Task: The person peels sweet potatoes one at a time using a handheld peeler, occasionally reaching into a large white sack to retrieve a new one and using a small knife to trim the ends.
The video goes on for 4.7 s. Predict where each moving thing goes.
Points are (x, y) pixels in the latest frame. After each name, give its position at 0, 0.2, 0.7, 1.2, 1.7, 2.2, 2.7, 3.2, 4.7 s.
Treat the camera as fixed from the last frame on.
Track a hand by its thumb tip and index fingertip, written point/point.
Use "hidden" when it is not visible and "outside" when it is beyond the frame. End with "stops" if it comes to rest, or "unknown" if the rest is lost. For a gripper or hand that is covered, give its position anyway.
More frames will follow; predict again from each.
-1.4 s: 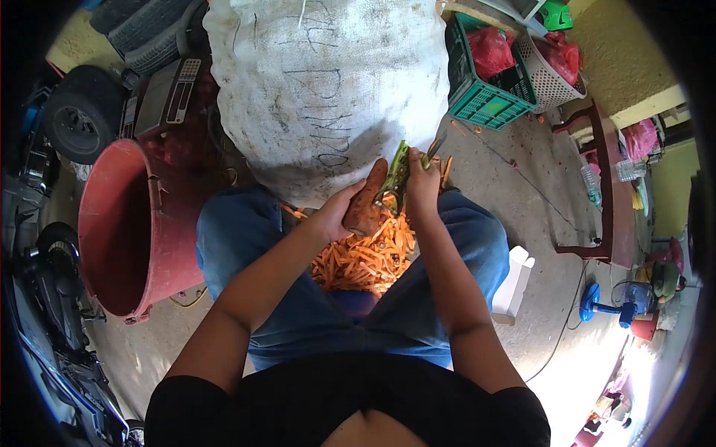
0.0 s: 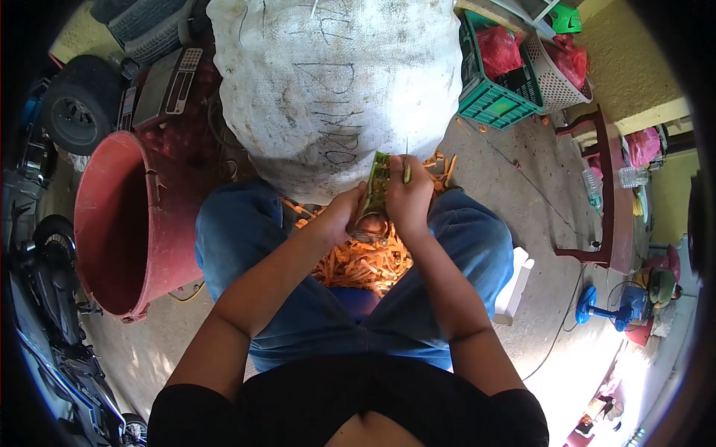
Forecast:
long tapered orange root vegetable: (369, 219) (382, 236) (377, 225) (371, 229) (349, 210) (361, 217) (369, 228) (360, 220) (375, 235)
green grater-style peeler: (376, 193) (449, 160) (415, 166) (455, 163) (361, 193) (437, 156) (403, 165) (364, 194) (457, 154)
small green-handled knife: (407, 165) (480, 148) (447, 151) (482, 157) (400, 164) (476, 148) (436, 153) (396, 166) (486, 149)
left hand: (366, 181)/(384, 192) (380, 205)/(391, 223) (378, 197)/(386, 212) (371, 201)/(380, 218) (346, 169)/(371, 177) (363, 186)/(379, 206) (372, 196)/(383, 208) (355, 179)/(375, 189) (377, 206)/(390, 220)
right hand: (396, 159)/(397, 161) (474, 134)/(468, 143) (438, 140)/(436, 150) (477, 142)/(467, 149) (380, 157)/(376, 163) (463, 136)/(453, 147) (424, 142)/(424, 148) (383, 159)/(383, 164) (484, 135)/(472, 141)

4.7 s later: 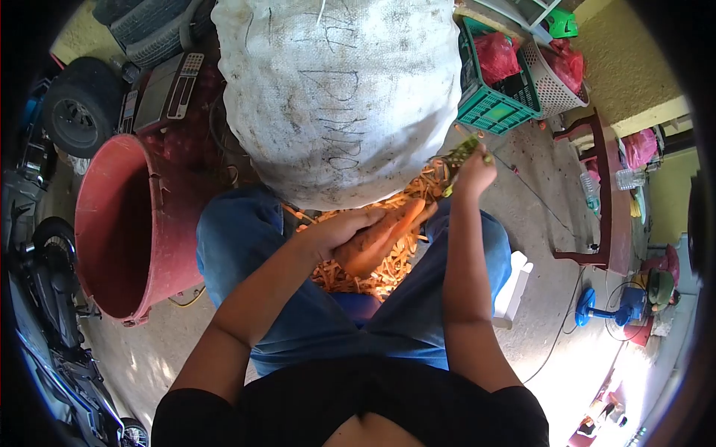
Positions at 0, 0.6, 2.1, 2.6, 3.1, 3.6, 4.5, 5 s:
long tapered orange root vegetable: (378, 239) (374, 229) (363, 228) (363, 228) (362, 214) (368, 216) (366, 228) (365, 211)
green grater-style peeler: (456, 160) (461, 156) (377, 192) (370, 199) (392, 182) (458, 163) (389, 178) (398, 174)
small green-handled knife: (484, 154) (498, 152) (412, 174) (403, 176) (439, 159) (496, 160) (421, 163) (443, 157)
left hand: (380, 210)/(392, 224) (372, 200)/(387, 216) (362, 187)/(379, 199) (361, 185)/(378, 194) (363, 190)/(381, 200) (365, 191)/(382, 203) (367, 195)/(383, 205) (360, 190)/(377, 199)
right hand: (483, 141)/(471, 146) (487, 140)/(475, 142) (402, 160)/(401, 166) (389, 166)/(388, 171) (418, 151)/(410, 159) (487, 145)/(477, 153) (409, 153)/(409, 157) (421, 149)/(413, 157)

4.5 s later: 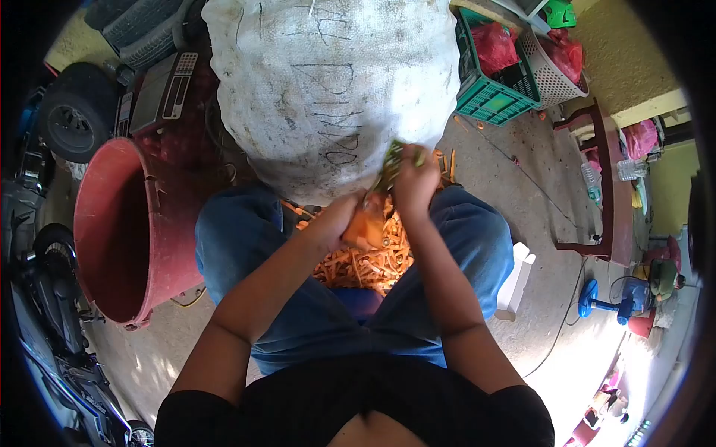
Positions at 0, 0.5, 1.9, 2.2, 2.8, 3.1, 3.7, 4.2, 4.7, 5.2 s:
long tapered orange root vegetable: (366, 223) (364, 207) (362, 218) (365, 219) (362, 205) (361, 184) (370, 210) (371, 187) (357, 187) (361, 191)
green grater-style peeler: (388, 172) (397, 168) (370, 191) (379, 182) (419, 177) (391, 210) (384, 243) (399, 220) (395, 224) (388, 224)
small green-handled knife: (421, 155) (443, 149) (411, 160) (412, 159) (443, 150) (387, 173) (401, 165) (412, 158) (382, 188) (384, 196)
left hand: (365, 190)/(383, 199) (359, 184)/(376, 193) (358, 184)/(378, 187) (361, 185)/(381, 193) (374, 192)/(374, 184) (367, 200)/(359, 184) (382, 222)/(383, 200) (351, 203)/(351, 176) (363, 214)/(366, 198) (366, 218)/(365, 202)
right hand: (407, 146)/(408, 149) (420, 142)/(412, 150) (389, 157)/(385, 162) (397, 153)/(396, 157) (432, 143)/(432, 143) (383, 178)/(392, 177) (358, 213)/(351, 196) (389, 176)/(381, 171) (388, 198)/(389, 182) (384, 200)/(383, 183)

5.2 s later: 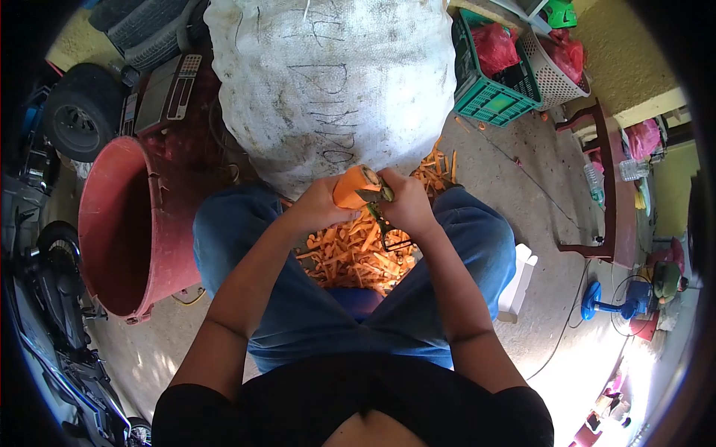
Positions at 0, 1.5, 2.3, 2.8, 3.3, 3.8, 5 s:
long tapered orange root vegetable: (356, 188) (138, 201) hidden hidden hidden hidden hidden
short stubby orange root vegetable: hidden hidden hidden hidden hidden outside (369, 195)
green grater-style peeler: (384, 221) (416, 186) (452, 159) (441, 162) (443, 157) (442, 151) (414, 152)
small green-handled knife: (379, 193) (428, 143) (463, 134) (448, 131) (449, 130) (452, 125) (453, 136)
left hand: (361, 214)/(360, 198) (136, 210)/(125, 198) outside outside outside outside (365, 167)/(382, 174)
right hand: (380, 197)/(379, 180) (412, 152)/(411, 156) (453, 135)/(452, 140) (443, 137)/(444, 139) (446, 133)/(448, 135) (446, 126)/(447, 128) (438, 127)/(427, 135)

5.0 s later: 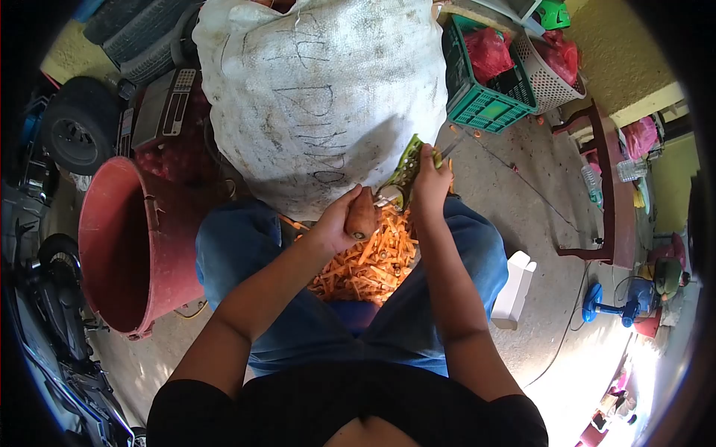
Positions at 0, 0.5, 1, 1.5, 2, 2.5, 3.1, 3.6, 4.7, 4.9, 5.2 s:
short stubby orange root vegetable: (360, 215) (361, 216) (361, 220) (369, 243) (370, 240) (370, 234) (361, 224) (358, 226) (360, 222) (367, 231) (360, 217)
green grater-style peeler: (404, 171) (370, 190) (410, 164) (430, 159) (422, 160) (405, 166) (387, 173) (364, 196) (369, 193) (393, 171) (388, 178)
small green-handled knife: (444, 153) (407, 162) (452, 148) (463, 151) (452, 151) (439, 146) (424, 152) (394, 169) (409, 169) (430, 154) (433, 156)
left hand: (356, 187)/(373, 193) (357, 186)/(377, 190) (362, 189)/(380, 200) (373, 203)/(388, 220) (372, 209)/(386, 225) (366, 205)/(384, 221) (355, 192)/(372, 205) (358, 191)/(376, 197) (359, 185)/(377, 191) (368, 197)/(385, 211) (361, 185)/(381, 197)
right hand: (428, 145)/(417, 153) (387, 158)/(383, 163) (432, 142)/(423, 149) (449, 141)/(442, 149) (440, 142)/(436, 149) (423, 145)/(419, 156) (409, 148)/(406, 152) (381, 163)/(380, 169) (389, 160)/(387, 164) (414, 145)/(410, 152) (410, 149)/(401, 154)

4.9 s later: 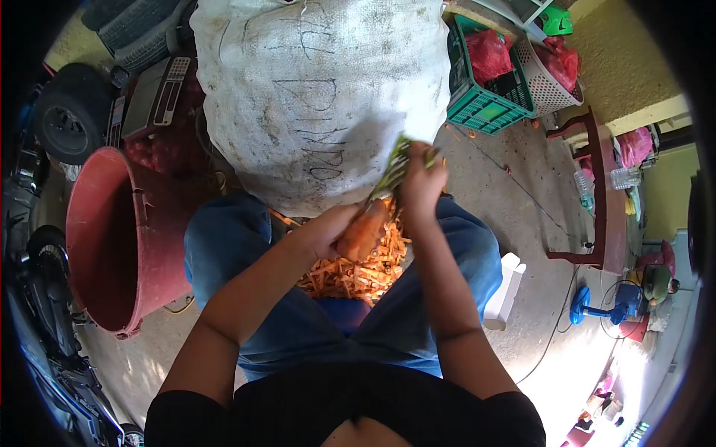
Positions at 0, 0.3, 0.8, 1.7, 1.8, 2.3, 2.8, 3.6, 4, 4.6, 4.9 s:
short stubby orange root vegetable: (364, 231) (357, 216) (360, 222) (356, 228) (359, 231) (354, 228) (356, 217) (355, 217) (352, 214) (370, 244) (350, 190)
green grater-style peeler: (393, 171) (388, 178) (427, 161) (366, 197) (374, 186) (363, 200) (408, 176) (381, 186) (372, 196) (439, 160) (394, 212)
small green-handled knife: (432, 155) (435, 157) (467, 152) (404, 173) (410, 167) (404, 176) (453, 158) (426, 164) (417, 171) (469, 152) (394, 186)
left hand: (367, 197)/(383, 211) (359, 184)/(379, 197) (363, 188)/(381, 201) (357, 189)/(378, 198) (359, 194)/(380, 205) (352, 185)/(374, 192) (351, 187)/(372, 202) (353, 190)/(374, 200) (352, 187)/(372, 192) (376, 211)/(386, 233) (364, 199)/(355, 185)
right hand: (416, 145)/(411, 152) (412, 149)/(402, 154) (452, 141)/(442, 147) (385, 164)/(382, 168) (395, 158)/(393, 160) (384, 165)/(381, 170) (434, 148)/(421, 154) (402, 155)/(394, 163) (394, 163)/(389, 168) (461, 144)/(449, 149) (392, 180)/(393, 180)

